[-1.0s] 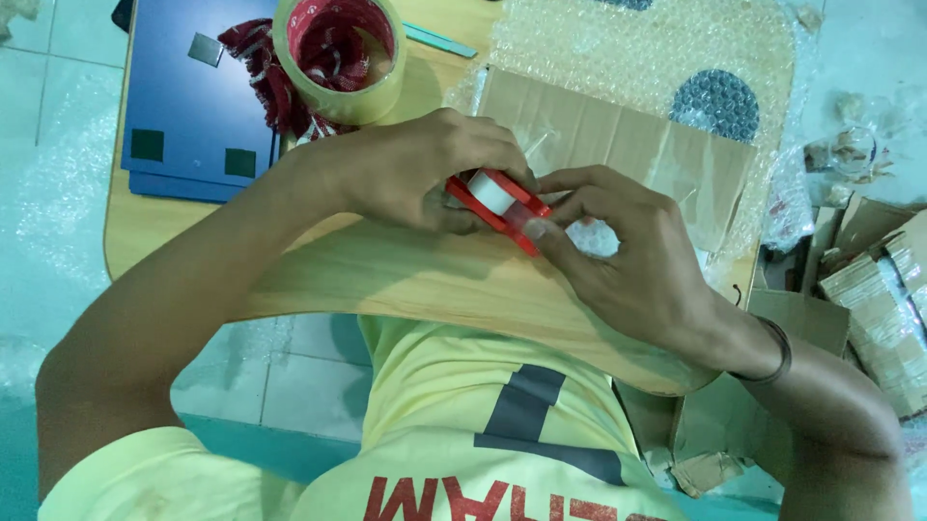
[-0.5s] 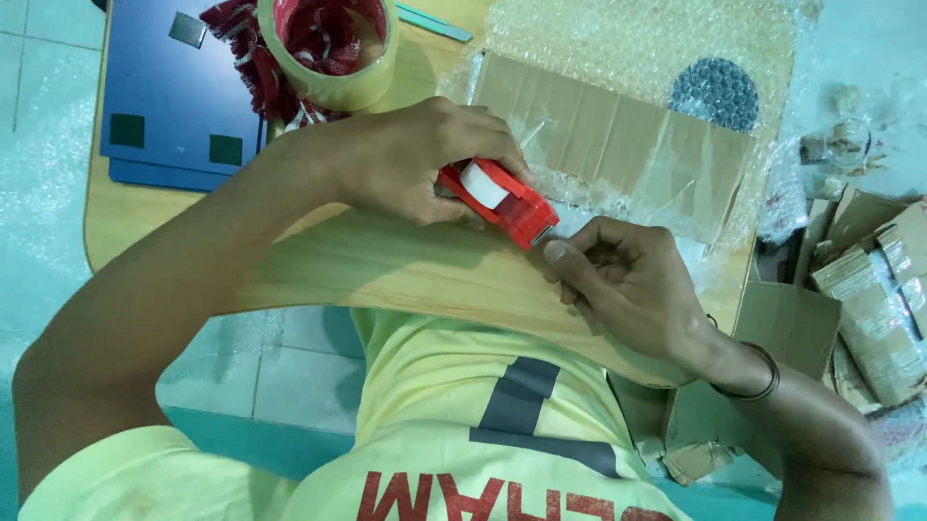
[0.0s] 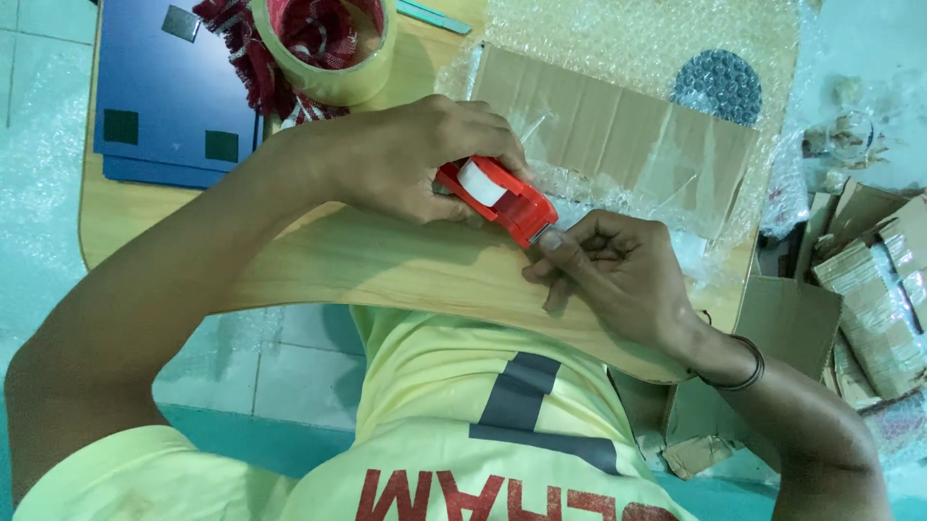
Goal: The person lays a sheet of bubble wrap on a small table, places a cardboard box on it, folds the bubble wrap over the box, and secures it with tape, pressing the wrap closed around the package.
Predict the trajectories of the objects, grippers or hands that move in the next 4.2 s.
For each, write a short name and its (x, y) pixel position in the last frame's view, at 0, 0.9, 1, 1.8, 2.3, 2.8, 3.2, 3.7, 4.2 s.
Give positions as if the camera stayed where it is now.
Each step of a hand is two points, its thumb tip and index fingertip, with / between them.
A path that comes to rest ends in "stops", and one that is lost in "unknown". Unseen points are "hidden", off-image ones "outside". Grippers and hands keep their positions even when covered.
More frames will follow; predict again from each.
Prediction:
red tape dispenser: (497, 195) (501, 198) (501, 199) (498, 195) (339, 247) (305, 209) stops
strip of clear tape: (547, 239) (550, 239) (551, 238) (558, 247) (560, 241) (566, 228) (571, 216) (578, 226) (530, 158)
left hand: (461, 213)/(515, 178) (458, 213)/(514, 177) (457, 214)/(514, 178) (456, 215)/(514, 172) (321, 295)/(376, 225) (512, 282)/(545, 208) (565, 218)/(566, 216) (545, 216)/(537, 211) (500, 154)/(503, 154)
right hand: (550, 245)/(552, 259) (545, 236)/(552, 249) (546, 237)/(552, 250) (555, 252)/(553, 254) (564, 251)/(560, 237) (562, 271)/(585, 195) (554, 288)/(569, 209) (603, 269)/(628, 215) (555, 183)/(607, 101)

